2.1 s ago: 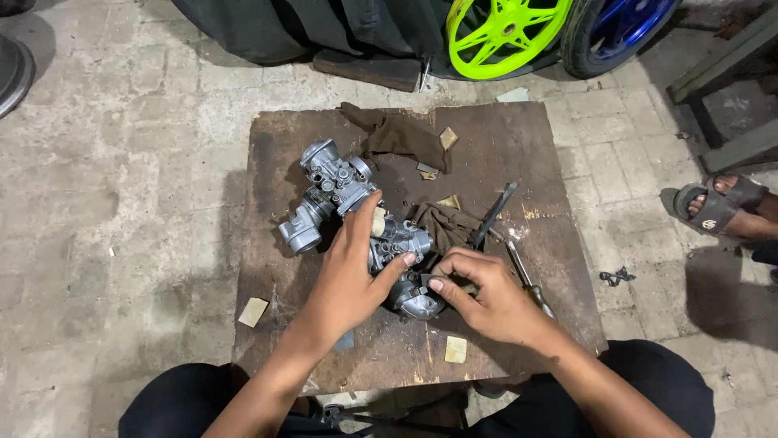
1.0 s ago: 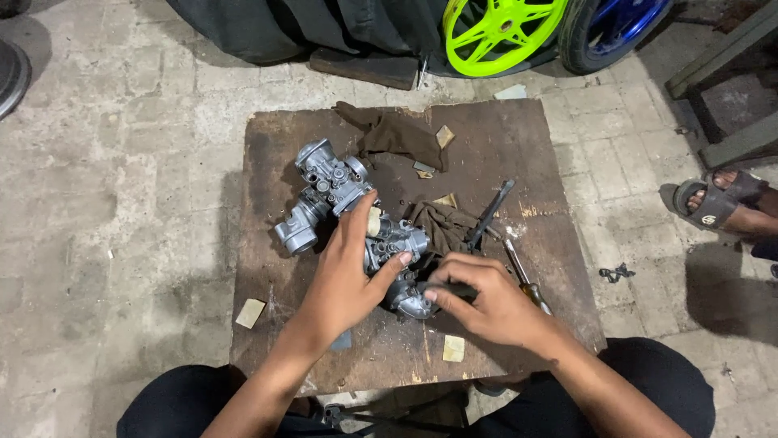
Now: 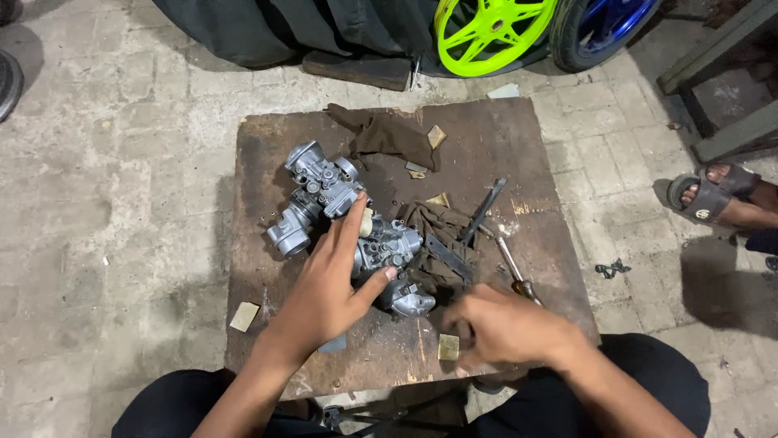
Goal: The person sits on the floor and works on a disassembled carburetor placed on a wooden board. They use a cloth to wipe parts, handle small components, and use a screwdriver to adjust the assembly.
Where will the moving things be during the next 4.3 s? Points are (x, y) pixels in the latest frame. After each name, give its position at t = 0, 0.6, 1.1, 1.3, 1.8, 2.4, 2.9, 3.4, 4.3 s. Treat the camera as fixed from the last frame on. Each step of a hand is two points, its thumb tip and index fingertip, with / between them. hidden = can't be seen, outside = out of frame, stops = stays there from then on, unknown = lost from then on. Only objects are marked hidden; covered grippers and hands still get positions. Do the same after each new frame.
silver carburetor with cream plastic cap: (391, 263) (386, 264) (382, 254) (372, 250) stops
sandpaper square, grey with tan back: (449, 347) (447, 335) (449, 288) (443, 300) (437, 302) (425, 296) (424, 293) (422, 289) (430, 284)
left hand: (389, 271)/(366, 196) (391, 272)/(357, 197) (414, 287)/(403, 248) (432, 322)/(433, 290) (419, 308)/(427, 298) (414, 299)/(421, 284) (415, 305)/(419, 297) (417, 307)/(420, 293) (415, 300)/(417, 291)
right hand: (458, 366)/(447, 328) (457, 342)/(461, 339) (464, 285)/(460, 288) (441, 302)/(452, 303) (433, 308)/(440, 297) (431, 305)/(428, 297) (435, 301)/(428, 291) (421, 304)/(418, 275) (435, 295)/(428, 288)

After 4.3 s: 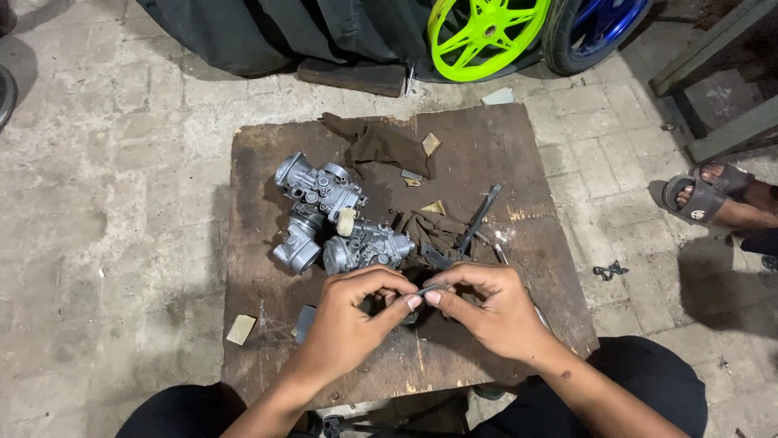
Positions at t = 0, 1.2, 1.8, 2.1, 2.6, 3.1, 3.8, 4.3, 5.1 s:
sandpaper square, grey with tan back: (430, 290) (425, 296) (425, 289) (425, 286) (426, 278) (427, 272) (442, 274) (458, 286) (436, 287)
small folded grey sandpaper scrap: (411, 178) (411, 178) (418, 171) (440, 191) (432, 200) stops
left hand: (415, 306)/(417, 296) (418, 307)/(421, 295) (416, 303)/(423, 282) (415, 300)/(420, 282) (417, 295)/(421, 279) (419, 294)/(422, 289) (424, 302)/(440, 286) (401, 278)/(413, 259) (405, 299)/(399, 236)
right hand: (435, 300)/(428, 293) (444, 224)/(439, 218) (430, 179)/(426, 176) (451, 204)/(446, 204) (509, 281)/(500, 277) (480, 284)/(476, 285) (473, 280)/(460, 276) (451, 278)/(452, 280) (436, 296)/(431, 293)

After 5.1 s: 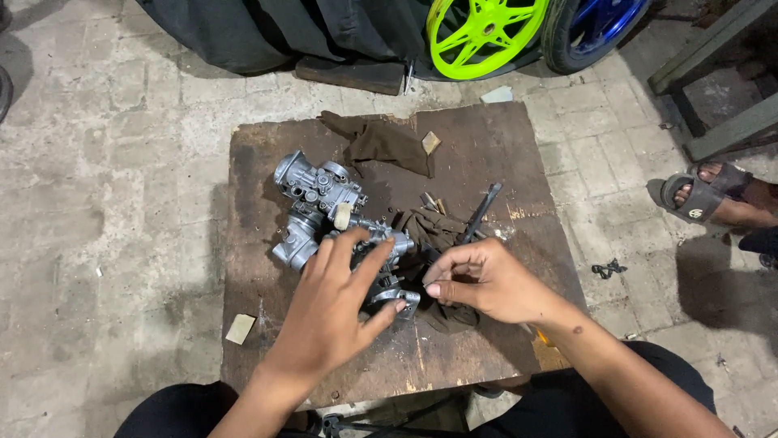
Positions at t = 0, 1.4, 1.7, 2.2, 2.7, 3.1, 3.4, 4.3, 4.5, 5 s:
silver carburetor with cream plastic cap: (374, 258) (384, 267) stops
sandpaper square, grey with tan back: (433, 287) (407, 297) (406, 296) (408, 293) (408, 299) (409, 302) (410, 302) (412, 302) (407, 297) (407, 295)
left hand: (402, 299)/(396, 236) (404, 311)/(396, 296) (403, 313)/(400, 287) stops
right hand: (433, 295)/(428, 292) (413, 301)/(413, 303) (412, 302)/(416, 307) (414, 294)/(418, 306) (415, 303)/(415, 300) (417, 308)/(413, 307) (417, 306)/(415, 308) (419, 309)/(414, 304) (414, 302)/(412, 304) (412, 299)/(412, 304)

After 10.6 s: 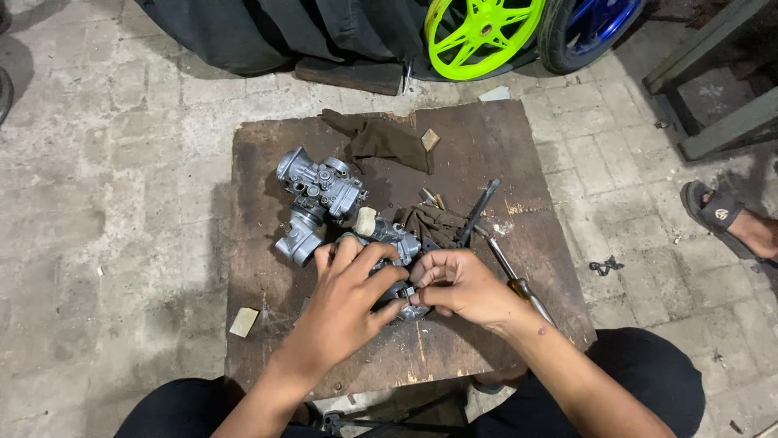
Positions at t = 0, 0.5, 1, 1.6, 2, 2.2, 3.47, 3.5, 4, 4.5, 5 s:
sandpaper square, grey with tan back: (408, 293) (415, 294) (408, 276) (408, 290) (406, 279) stops
left hand: (405, 305)/(402, 278) (401, 307)/(404, 273) (397, 306)/(395, 227) (393, 319)/(393, 221) (393, 318)/(383, 218) (393, 318)/(386, 219) stops
right hand: (419, 297)/(415, 289) (429, 297)/(411, 281) (413, 279)/(410, 278) (410, 292)/(411, 291) (410, 281)/(406, 278) (408, 285)/(401, 277) (411, 283)/(410, 277) (412, 282)/(410, 276) (414, 281)/(411, 275) (411, 275)/(412, 277) (411, 280)/(412, 283)

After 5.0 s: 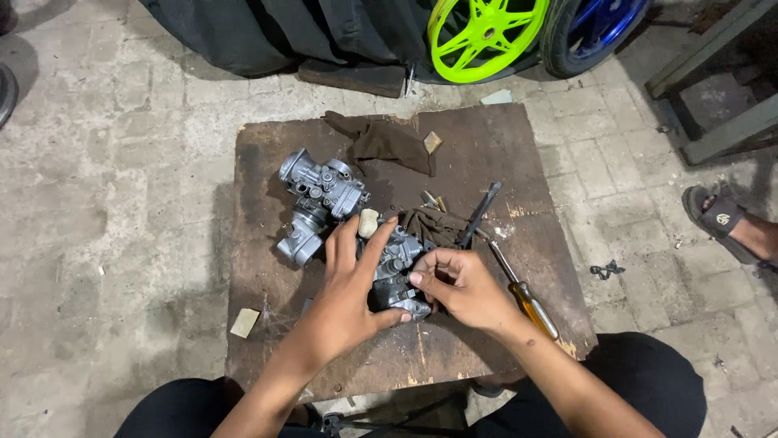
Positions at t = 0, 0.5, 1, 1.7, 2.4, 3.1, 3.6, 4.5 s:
sandpaper square, grey with tan back: (410, 280) (412, 280) (410, 279) (430, 266) (442, 277) (454, 295) stops
right hand: (414, 280)/(416, 283) (415, 283)/(418, 285) (415, 281)/(418, 287) (436, 270)/(433, 273) (448, 290)/(454, 285) (469, 244)/(457, 231) (453, 236)/(449, 226) (465, 240)/(454, 236)

